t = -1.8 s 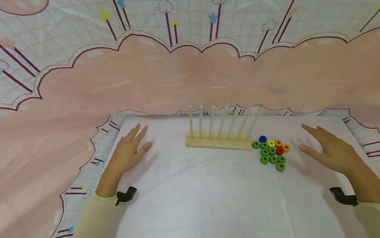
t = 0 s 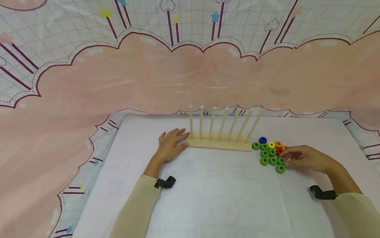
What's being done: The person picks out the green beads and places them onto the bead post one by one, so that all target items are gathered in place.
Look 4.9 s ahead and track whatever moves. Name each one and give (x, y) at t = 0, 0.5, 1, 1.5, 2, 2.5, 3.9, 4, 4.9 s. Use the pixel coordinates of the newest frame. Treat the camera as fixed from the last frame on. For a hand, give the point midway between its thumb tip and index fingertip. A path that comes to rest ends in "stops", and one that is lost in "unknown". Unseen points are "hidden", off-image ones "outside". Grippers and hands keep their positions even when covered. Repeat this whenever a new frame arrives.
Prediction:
green bead: (281, 161) (281, 161) (281, 159) (282, 159) (282, 155) (282, 150) (279, 138) (279, 138) (279, 130)
right hand: (278, 161) (278, 161) (276, 160) (277, 159) (278, 155) (276, 151) (274, 138) (274, 137) (274, 128)

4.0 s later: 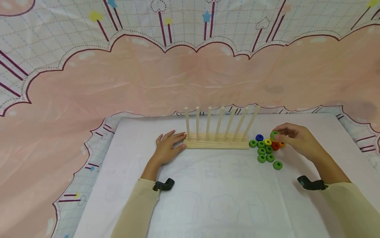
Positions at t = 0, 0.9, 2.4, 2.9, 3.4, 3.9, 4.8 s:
green bead: (274, 135) (274, 127) (270, 116) (267, 112) (264, 108) (262, 105) (257, 109)
right hand: (270, 134) (269, 125) (264, 114) (263, 110) (259, 106) (256, 103) (252, 107)

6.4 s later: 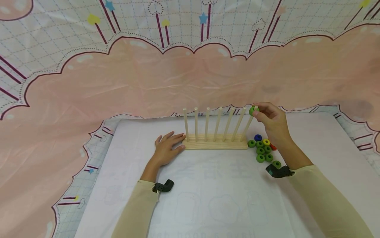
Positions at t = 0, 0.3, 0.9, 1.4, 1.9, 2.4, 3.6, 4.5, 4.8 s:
green bead: (254, 111) (253, 112) (241, 140) stops
right hand: (249, 109) (249, 108) (251, 108) (257, 113) (259, 123) (263, 134) (272, 158) (271, 164) (272, 166)

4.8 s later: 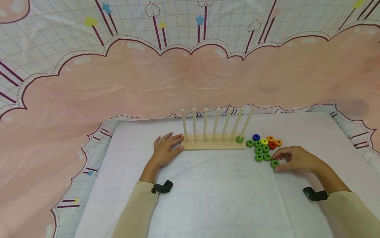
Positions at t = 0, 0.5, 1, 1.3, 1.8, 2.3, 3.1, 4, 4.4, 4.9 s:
green bead: (274, 164) (275, 163) (277, 156) (278, 151) (276, 144) (274, 140) (269, 134) (264, 127) (264, 122) (263, 116)
right hand: (270, 165) (271, 164) (272, 157) (272, 152) (271, 144) (267, 140) (263, 134) (259, 127) (258, 122) (257, 115)

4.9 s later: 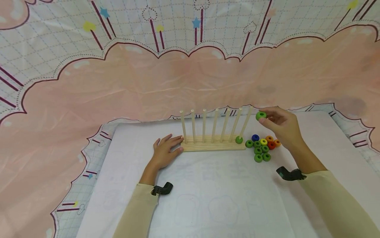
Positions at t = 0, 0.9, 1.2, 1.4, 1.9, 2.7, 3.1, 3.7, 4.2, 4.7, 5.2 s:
green bead: (261, 116) (257, 108) (256, 106) (255, 106) (252, 106) (250, 110) (250, 111) (250, 110) (250, 110) (250, 111) (247, 115)
right hand: (255, 115) (252, 107) (251, 105) (250, 104) (246, 106) (245, 109) stops

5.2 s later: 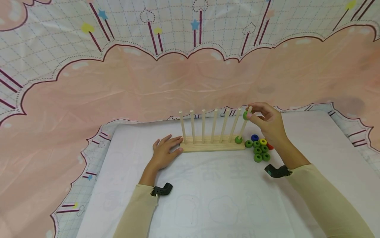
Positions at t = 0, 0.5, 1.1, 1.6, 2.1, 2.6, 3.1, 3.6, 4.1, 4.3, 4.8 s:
green bead: (246, 115) (239, 137) stops
right hand: (243, 110) (245, 111) (251, 121) (255, 134) (259, 144) (263, 152) (263, 157) stops

